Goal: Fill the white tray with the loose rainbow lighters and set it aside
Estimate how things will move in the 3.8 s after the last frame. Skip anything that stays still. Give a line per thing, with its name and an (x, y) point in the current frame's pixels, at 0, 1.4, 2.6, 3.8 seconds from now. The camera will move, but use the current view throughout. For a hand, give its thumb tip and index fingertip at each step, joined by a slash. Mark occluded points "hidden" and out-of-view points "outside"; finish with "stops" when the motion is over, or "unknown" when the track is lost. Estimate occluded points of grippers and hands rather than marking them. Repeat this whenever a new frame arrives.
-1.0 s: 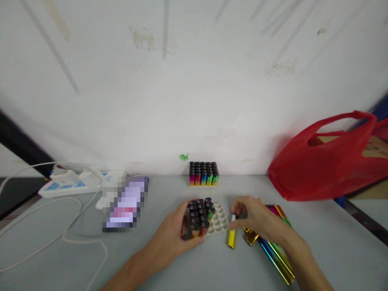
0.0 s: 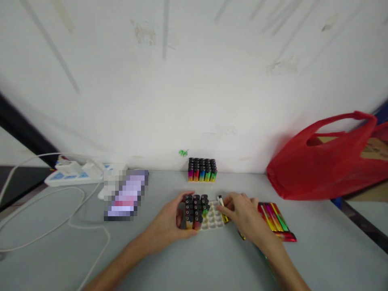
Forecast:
silver and gold lighter: (223, 210) (225, 201) (220, 202) hidden
right hand: (219, 206)/(224, 211) (222, 189)/(226, 212) (219, 188)/(213, 198) (247, 204)/(259, 216)

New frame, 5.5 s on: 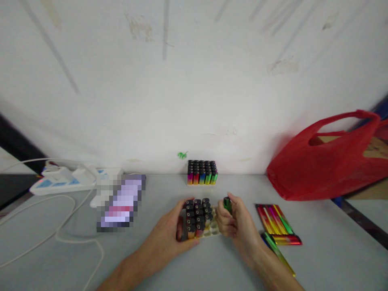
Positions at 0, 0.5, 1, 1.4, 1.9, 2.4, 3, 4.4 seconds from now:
white lighter tray: (205, 224) (205, 224) (201, 214) (198, 210) (198, 209) (198, 210) (201, 214) (206, 235)
green and gold lighter: (228, 206) (226, 211) (219, 206) (203, 212) (201, 211) (202, 212) (203, 215) (208, 243)
red and gold lighter: hidden hidden hidden hidden hidden (250, 238) (227, 208) (233, 213)
left hand: (200, 242)/(196, 202) (200, 242)/(197, 202) (198, 228)/(191, 198) (196, 221)/(187, 195) (194, 224)/(186, 194) (194, 224)/(187, 196) (195, 229)/(188, 195) (196, 258)/(196, 202)
right hand: (225, 193)/(229, 217) (221, 197)/(227, 222) (219, 197)/(215, 206) (206, 214)/(202, 209) (215, 203)/(209, 194) (247, 227)/(254, 237) (222, 193)/(220, 202) (228, 197)/(234, 224)

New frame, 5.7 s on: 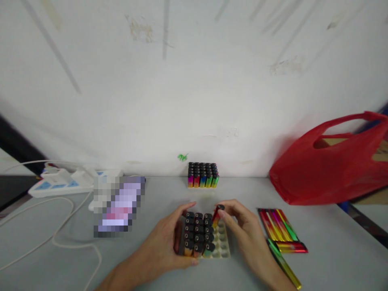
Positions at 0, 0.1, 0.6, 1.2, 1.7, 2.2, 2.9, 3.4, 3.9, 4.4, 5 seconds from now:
white lighter tray: (207, 241) (207, 240) (207, 240) (207, 240) (207, 238) (207, 238) (206, 233) stops
green and gold lighter: (209, 250) (209, 249) (209, 249) (209, 249) (211, 247) (210, 247) (208, 241) stops
green and gold lighter: (284, 264) (284, 264) (284, 264) (284, 264) (284, 264) (271, 256) (239, 202) (243, 209) (242, 212) (234, 214) (233, 214)
left hand: (196, 266)/(195, 205) (196, 266)/(196, 205) (196, 266)/(195, 205) (197, 265)/(195, 203) (194, 265)/(198, 208) (195, 263)/(198, 206) (193, 252)/(193, 202) stops
right hand: (219, 210)/(216, 212) (219, 210)/(215, 212) (219, 219)/(214, 224) (215, 222)/(213, 225) (258, 225)/(255, 225) (274, 256)/(275, 258) (235, 184)/(232, 202) (232, 195)/(240, 222) (232, 196)/(235, 223) (212, 212)/(209, 215) (212, 211)/(208, 213)

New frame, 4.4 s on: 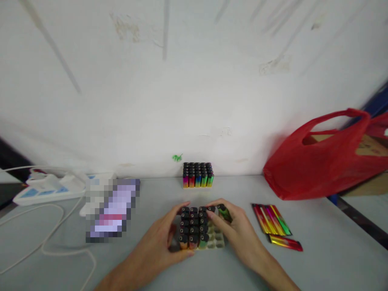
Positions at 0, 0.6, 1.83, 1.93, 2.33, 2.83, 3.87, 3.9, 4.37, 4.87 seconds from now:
green and gold lighter: (224, 213) (224, 213) (225, 211) (221, 212) (211, 222) (209, 223) (207, 218) stops
blue and gold lighter: hidden hidden hidden hidden hidden hidden (223, 224) (223, 220) (226, 216) (230, 216)
right hand: (207, 212)/(205, 215) (207, 211)/(203, 213) (224, 195)/(220, 209) (221, 198)/(217, 208) (211, 214)/(211, 216) (211, 215)/(212, 220) (224, 208)/(222, 215) (224, 204)/(221, 212) (225, 195)/(214, 212) (226, 204)/(234, 228)

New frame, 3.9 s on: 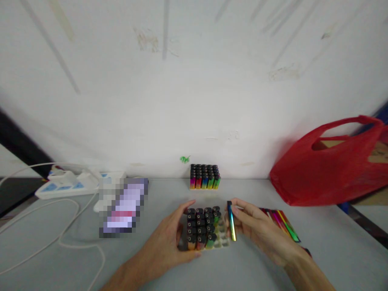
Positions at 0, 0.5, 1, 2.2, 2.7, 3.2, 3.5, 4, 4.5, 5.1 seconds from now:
white lighter tray: (208, 232) (208, 232) (207, 231) (205, 224) stops
green and gold lighter: (211, 240) (211, 240) (210, 238) (208, 232) stops
blue and gold lighter: (231, 221) (234, 217) (238, 218) (236, 218) (221, 228) (219, 228) (219, 229) (217, 231) stops
red and gold lighter: (306, 251) (306, 251) (306, 251) (306, 251) (306, 251) (306, 251) (306, 251) (306, 251) (270, 242) (246, 236)
bunch of rainbow lighters: (281, 223) (281, 223) (281, 223) (281, 223) (281, 223) (281, 223) (281, 223) (281, 223) (270, 220) (238, 215)
left hand: (198, 254)/(195, 202) (198, 254)/(196, 202) (198, 251)/(195, 201) (200, 238)/(194, 203) stops
right hand: (232, 206)/(228, 213) (233, 197)/(221, 213) (233, 205)/(241, 230) (230, 205)/(235, 229) (219, 216)/(214, 217) (216, 228)/(214, 221) (215, 232)/(213, 223) (227, 214)/(223, 221) (264, 231)/(261, 207) (241, 224)/(238, 201)

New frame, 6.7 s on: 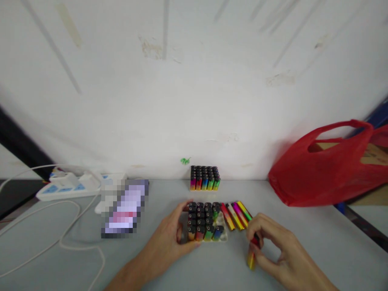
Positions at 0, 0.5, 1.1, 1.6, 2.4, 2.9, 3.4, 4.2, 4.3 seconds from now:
red and gold lighter: (253, 253) (247, 255) (262, 211) (245, 194) (239, 207) (236, 210) (238, 210) (223, 216) (223, 217)
right hand: (253, 245)/(251, 247) (246, 247)/(249, 245) (258, 198)/(250, 188) (244, 184)/(231, 193) (236, 197)/(242, 219) (233, 197)/(238, 221) (234, 198)/(238, 220) (221, 215)/(217, 214) (222, 216)/(218, 214)

